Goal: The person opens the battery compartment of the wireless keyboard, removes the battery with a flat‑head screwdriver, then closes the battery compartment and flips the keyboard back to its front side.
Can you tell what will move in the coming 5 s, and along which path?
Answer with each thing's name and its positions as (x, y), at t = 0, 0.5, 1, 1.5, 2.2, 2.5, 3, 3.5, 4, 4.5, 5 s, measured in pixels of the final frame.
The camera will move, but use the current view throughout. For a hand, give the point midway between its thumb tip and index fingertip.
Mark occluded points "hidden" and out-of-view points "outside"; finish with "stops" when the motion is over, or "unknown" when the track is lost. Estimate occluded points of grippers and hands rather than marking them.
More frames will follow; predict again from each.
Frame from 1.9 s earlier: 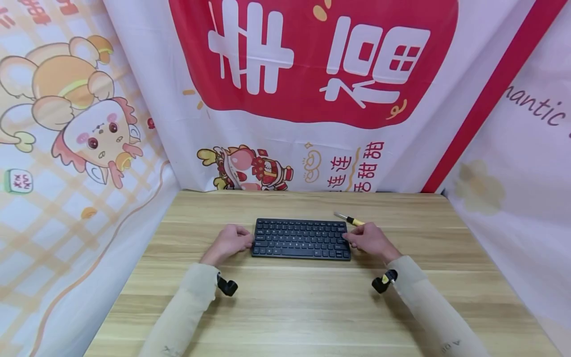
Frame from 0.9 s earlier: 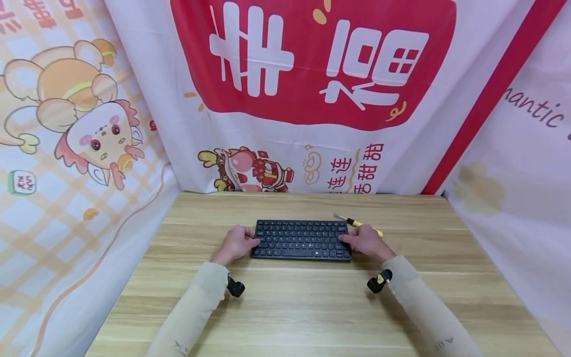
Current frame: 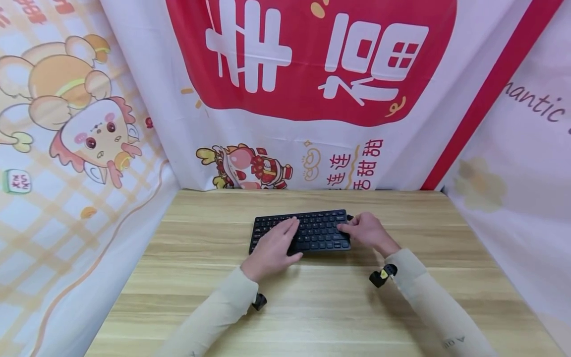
black wireless keyboard: (300, 232) (300, 233) (298, 233) (293, 221) (288, 187) (276, 193) (273, 208) (277, 209) (295, 213) (301, 231) (300, 240)
small black battery cover: hidden hidden hidden hidden hidden hidden hidden hidden (334, 198) (335, 214) (332, 224)
left hand: (296, 236) (308, 237) (307, 237) (298, 219) (281, 189) (269, 189) (258, 201) (258, 204) (244, 203) (251, 232) (251, 242)
right hand: (342, 230) (340, 230) (338, 229) (335, 212) (327, 219) (317, 226) (309, 233) (315, 229) (338, 216) (341, 232) (338, 240)

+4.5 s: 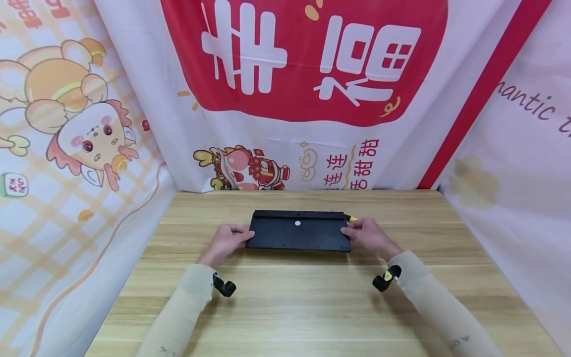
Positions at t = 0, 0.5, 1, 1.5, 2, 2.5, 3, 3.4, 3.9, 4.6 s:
small black battery cover: (332, 214) (329, 224) stops
left hand: (249, 233) (249, 243) (248, 245) (247, 243) (247, 227) (255, 222) stops
right hand: (338, 231) (336, 239) (333, 239) (333, 240) (333, 226) (325, 223) (320, 225) stops

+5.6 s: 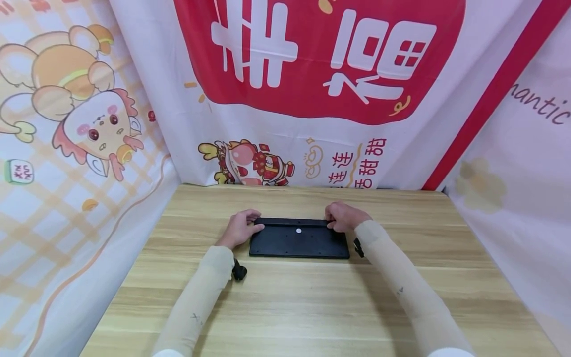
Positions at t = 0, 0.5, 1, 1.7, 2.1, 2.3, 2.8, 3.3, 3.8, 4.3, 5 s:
small black battery cover: (328, 223) (328, 223) (328, 223) (327, 224) (327, 223) (327, 223) (327, 222) (328, 222) (328, 222) (325, 212) (315, 213)
right hand: (324, 224) (324, 224) (324, 224) (325, 224) (325, 225) (325, 224) (324, 225) (325, 224) (330, 221) (326, 212) (316, 212)

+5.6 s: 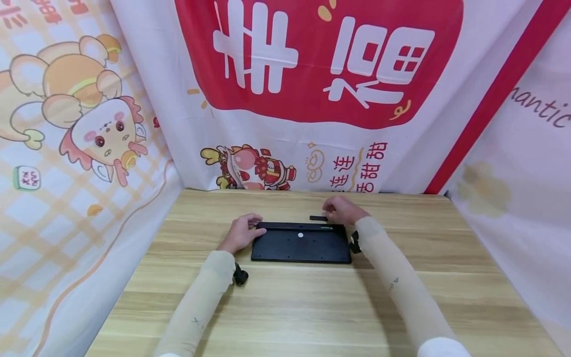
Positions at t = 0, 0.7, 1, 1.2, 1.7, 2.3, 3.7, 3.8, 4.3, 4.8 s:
yellow-handled screwdriver: hidden (362, 224) (362, 224) (362, 225) (362, 224) (364, 217) (356, 213) (355, 213) (351, 213) (340, 212)
right hand: (320, 213) (355, 214) (361, 221) (359, 228) (358, 227) (362, 221) (348, 217) (347, 217) (344, 216) (335, 214)

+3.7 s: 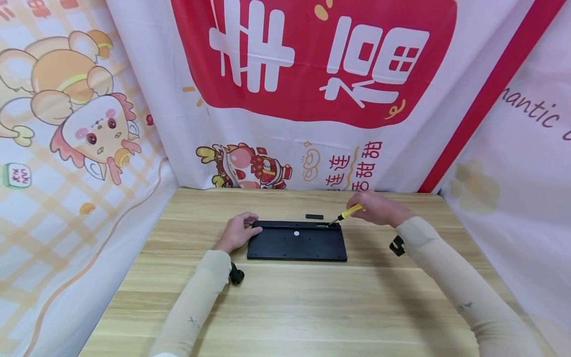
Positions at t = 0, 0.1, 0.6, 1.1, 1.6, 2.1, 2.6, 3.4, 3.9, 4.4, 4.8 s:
yellow-handled screwdriver: (352, 211) (351, 211) (346, 211) (336, 210) (347, 208) (352, 213) (353, 214) (356, 219) (357, 220) (360, 215) (361, 210)
right hand: (343, 215) (343, 216) (340, 215) (331, 212) (340, 213) (346, 215) (347, 216) (350, 220) (352, 221) (355, 215) (354, 210)

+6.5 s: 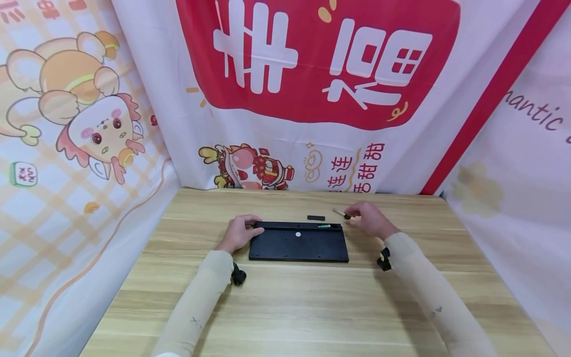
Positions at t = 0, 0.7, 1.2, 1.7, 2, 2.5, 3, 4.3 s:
green battery: (324, 226) (324, 226) (324, 227) (324, 227) (324, 226) (324, 218) (303, 213) (293, 217)
right hand: (340, 218) (324, 226) (324, 228) (325, 229) (325, 227) (325, 217) (305, 214) (294, 218)

